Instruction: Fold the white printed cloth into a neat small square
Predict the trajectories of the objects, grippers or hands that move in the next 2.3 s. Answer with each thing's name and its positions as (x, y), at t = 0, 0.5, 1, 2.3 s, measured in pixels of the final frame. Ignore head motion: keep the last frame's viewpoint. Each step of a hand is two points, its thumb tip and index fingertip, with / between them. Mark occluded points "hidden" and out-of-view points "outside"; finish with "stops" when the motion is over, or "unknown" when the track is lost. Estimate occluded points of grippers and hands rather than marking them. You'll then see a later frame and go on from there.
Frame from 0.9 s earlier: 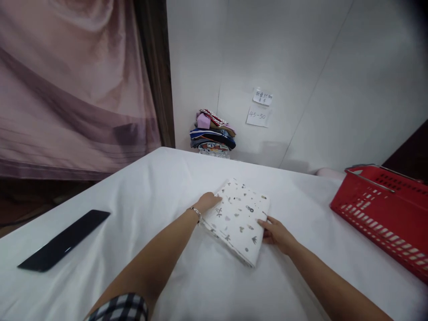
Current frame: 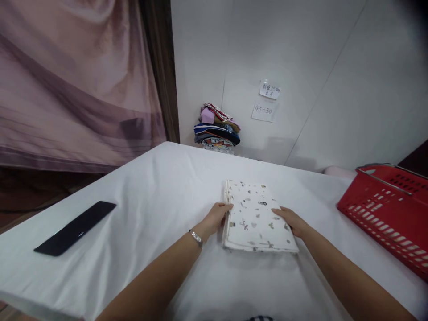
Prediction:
white printed cloth: (256, 218) (259, 222) (258, 226) (290, 201)
left hand: (234, 204)/(231, 209) (238, 209)/(238, 211) (255, 210)/(248, 205) (266, 243)/(268, 243)
right hand: (271, 209)/(269, 210) (273, 209)/(271, 206) (260, 210)/(256, 208) (308, 211)/(301, 187)

